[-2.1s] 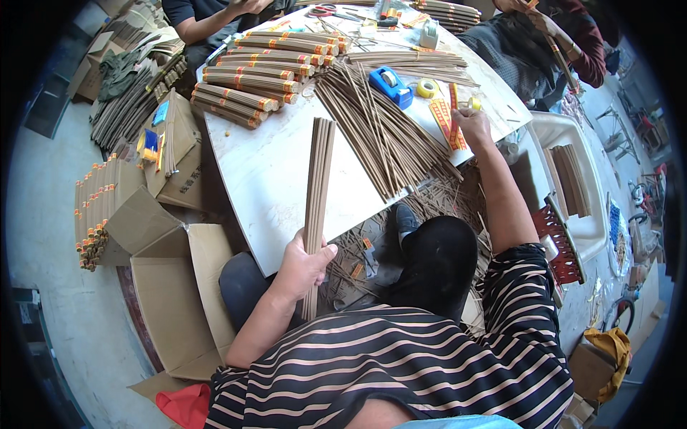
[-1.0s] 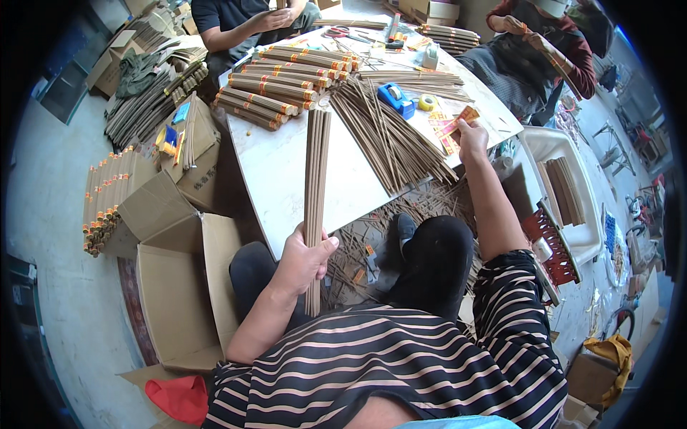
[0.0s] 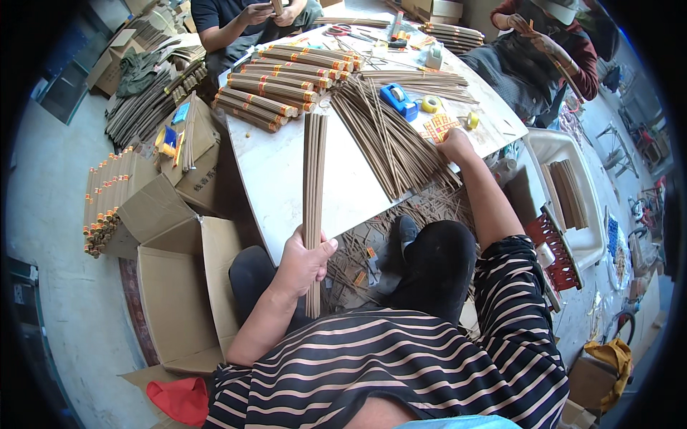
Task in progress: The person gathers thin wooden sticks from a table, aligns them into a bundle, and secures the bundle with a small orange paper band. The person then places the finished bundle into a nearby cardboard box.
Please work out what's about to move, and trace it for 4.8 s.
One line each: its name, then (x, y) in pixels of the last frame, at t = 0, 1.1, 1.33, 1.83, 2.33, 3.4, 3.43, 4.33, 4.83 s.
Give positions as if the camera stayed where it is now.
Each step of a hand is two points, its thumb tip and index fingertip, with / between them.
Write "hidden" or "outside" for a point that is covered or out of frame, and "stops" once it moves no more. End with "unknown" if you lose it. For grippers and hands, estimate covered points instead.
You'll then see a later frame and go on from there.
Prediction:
bundle of thin wooden sticks: (312, 212) (308, 214) (302, 214) (308, 209) (312, 203) (327, 266) (327, 268) (324, 275) (332, 277)
orange paper band: (442, 133) (439, 127) (440, 125) (440, 142) (381, 175) (326, 287) (330, 288) (321, 279) (331, 282)
left hand: (335, 241)/(323, 239) (330, 242)/(317, 241) (325, 241)/(313, 241) (331, 237)/(320, 235) (338, 238)/(331, 227) (332, 298)/(330, 275) (333, 300)/(331, 278) (342, 302)/(335, 285) (321, 293)/(340, 294)
right hand: (437, 147)/(445, 144) (440, 139)/(442, 136) (440, 140)/(443, 136) (438, 145)/(443, 141) (387, 150)/(389, 142) (342, 291)/(334, 266) (341, 294)/(336, 274) (322, 288)/(336, 294) (332, 291)/(340, 297)

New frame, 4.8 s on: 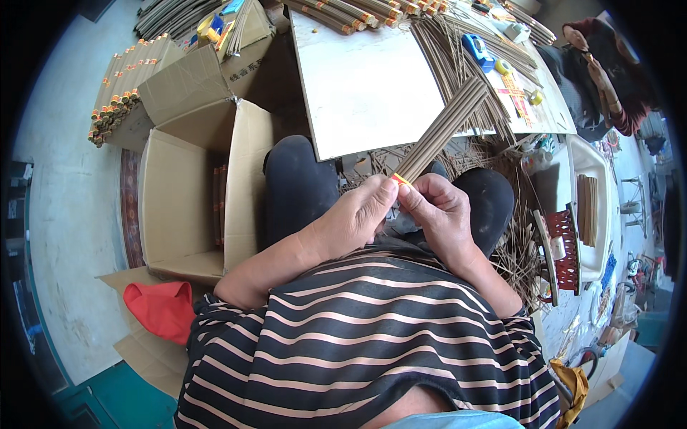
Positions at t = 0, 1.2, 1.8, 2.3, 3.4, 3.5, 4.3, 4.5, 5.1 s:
bundle of thin wooden sticks: (404, 175) (401, 174) (410, 172) (425, 192) (425, 188) (425, 188) (421, 188) (418, 182) (410, 173)
orange paper band: (401, 180) (397, 180) (404, 179) (417, 199) (414, 190) (415, 189) (406, 206) (407, 201) (407, 192)
left hand: (394, 186)/(401, 199) (386, 175)/(395, 198) (394, 182)/(400, 199) (403, 190)/(405, 232) (411, 201)/(409, 185) (411, 203)/(410, 182) (405, 211)/(409, 169) (402, 209)/(409, 167) (388, 188)/(401, 150)
right hand: (402, 189)/(404, 200) (402, 183)/(418, 192) (409, 192)/(399, 187) (424, 213)/(406, 185) (421, 193)/(418, 182) (422, 193)/(419, 182) (418, 186)/(414, 184) (419, 180)/(412, 187) (407, 174)/(408, 182)

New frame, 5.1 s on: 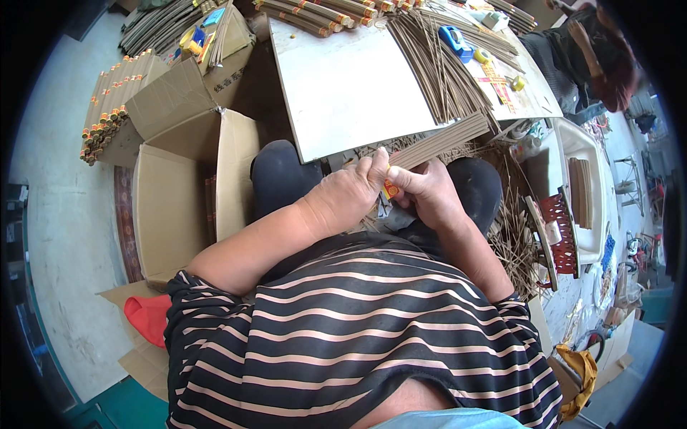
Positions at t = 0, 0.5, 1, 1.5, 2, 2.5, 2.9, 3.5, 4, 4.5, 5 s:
bundle of thin wooden sticks: (391, 167) (389, 166) (388, 171) (384, 169) (395, 164) (402, 131) (379, 72) (390, 58) (390, 64) stops
orange paper band: (390, 187) (385, 171) (383, 177) (379, 178) (384, 172) (391, 144) (374, 86) (386, 68) (387, 72) stops
left hand: (371, 184)/(380, 145) (371, 188)/(378, 145) (384, 199)/(380, 157) (378, 174)/(388, 186) (389, 173)/(392, 178) (393, 141)/(396, 152) (375, 79)/(385, 93) (384, 62)/(394, 76) (385, 67)/(395, 79) stops
right hand: (387, 168)/(390, 176) (383, 178)/(387, 171) (387, 183)/(391, 163) (396, 162)/(392, 139) (420, 104)/(423, 126) (422, 69)/(411, 82) (480, 69)/(483, 73) (465, 52)/(469, 56) (479, 59)/(478, 61) (477, 63)/(478, 65) (474, 63)/(475, 66)

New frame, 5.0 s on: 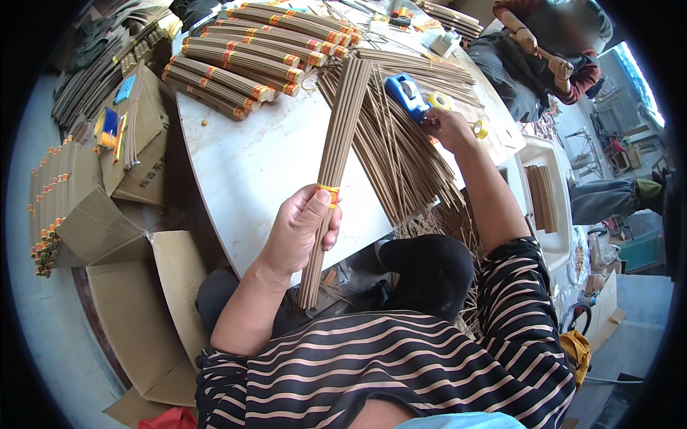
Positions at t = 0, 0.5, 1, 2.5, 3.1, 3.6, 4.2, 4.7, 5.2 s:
bundle of thin wooden sticks: (330, 182) (325, 182) (324, 195) (323, 198) (321, 199) (319, 204) (307, 196) (293, 198) (275, 205)
orange paper band: (327, 195) (324, 193) (323, 200) (322, 200) (321, 204) (318, 205) (307, 196) (294, 210) (292, 230)
left hand: (323, 191)/(339, 201) (315, 189)/(335, 198) (332, 203)/(339, 204) (340, 209)/(336, 208) (313, 196)/(339, 208) (294, 187)/(337, 195) (282, 178)/(321, 198) (265, 199)/(326, 186) (318, 183)/(301, 187)
right hand: (426, 110)/(427, 111) (430, 115)/(429, 114) (355, 206)/(362, 204) (327, 207)/(347, 198) (325, 207)/(343, 192) (323, 208)/(329, 197) (317, 205)/(313, 184) (328, 197)/(318, 179) (365, 214)/(357, 207)

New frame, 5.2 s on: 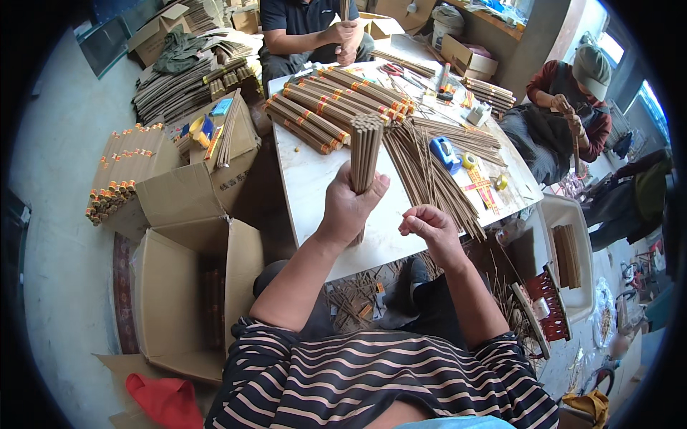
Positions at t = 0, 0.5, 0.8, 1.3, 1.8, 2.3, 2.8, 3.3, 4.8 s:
bundle of thin wooden sticks: (361, 188) (354, 189) (354, 234) (357, 271) (361, 275) (359, 289) (359, 274) (346, 290) (371, 313)
orange paper band: (366, 206) (365, 212) (370, 255) (370, 282) hidden hidden hidden hidden (358, 346)
left hand: (387, 178)/(377, 181) (377, 166)/(362, 169) (337, 172)/(337, 185) (285, 173)/(296, 190) (322, 196)/(314, 194) (315, 204)/(314, 200) (370, 268)/(362, 247) (393, 277)/(371, 249) (406, 269)/(398, 278)
right hand: (410, 218)/(405, 216) (388, 233)/(388, 214) (358, 275)/(362, 261) (366, 310)/(372, 302) (342, 290)/(350, 281) (339, 296)/(345, 290) (347, 290)/(351, 276) (398, 263)/(399, 250) (430, 248)/(434, 240)

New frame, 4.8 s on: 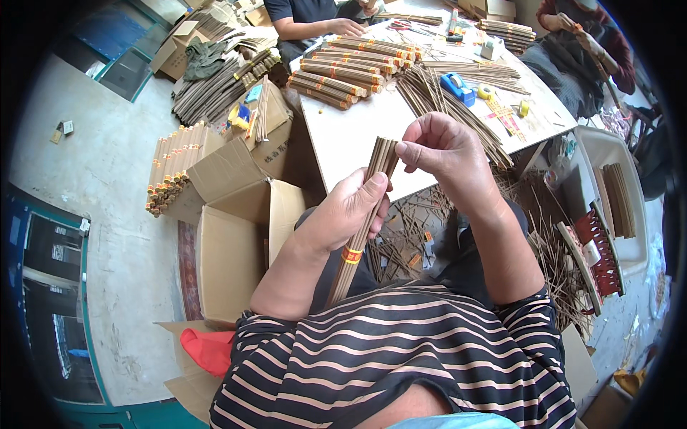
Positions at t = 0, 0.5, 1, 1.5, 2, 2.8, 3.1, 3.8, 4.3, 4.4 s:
bundle of thin wooden sticks: (362, 222) (364, 222) (358, 225) (359, 231) (363, 234) (371, 232) stops
left hand: (382, 172)/(391, 191) (387, 173)/(392, 191) (389, 174)/(384, 189) (393, 184)/(388, 196) (396, 188)/(393, 200) (405, 186)/(401, 206) (405, 185)/(402, 206) (396, 177)/(407, 203) stops
right hand: (397, 147)/(405, 142) (399, 143)/(408, 144) (394, 146)/(406, 154) (399, 150)/(408, 163) (413, 153)/(415, 169) (419, 163)/(424, 172) (420, 161)/(425, 169) (416, 156)/(421, 163) (420, 146)/(423, 152) (419, 146)/(422, 152)

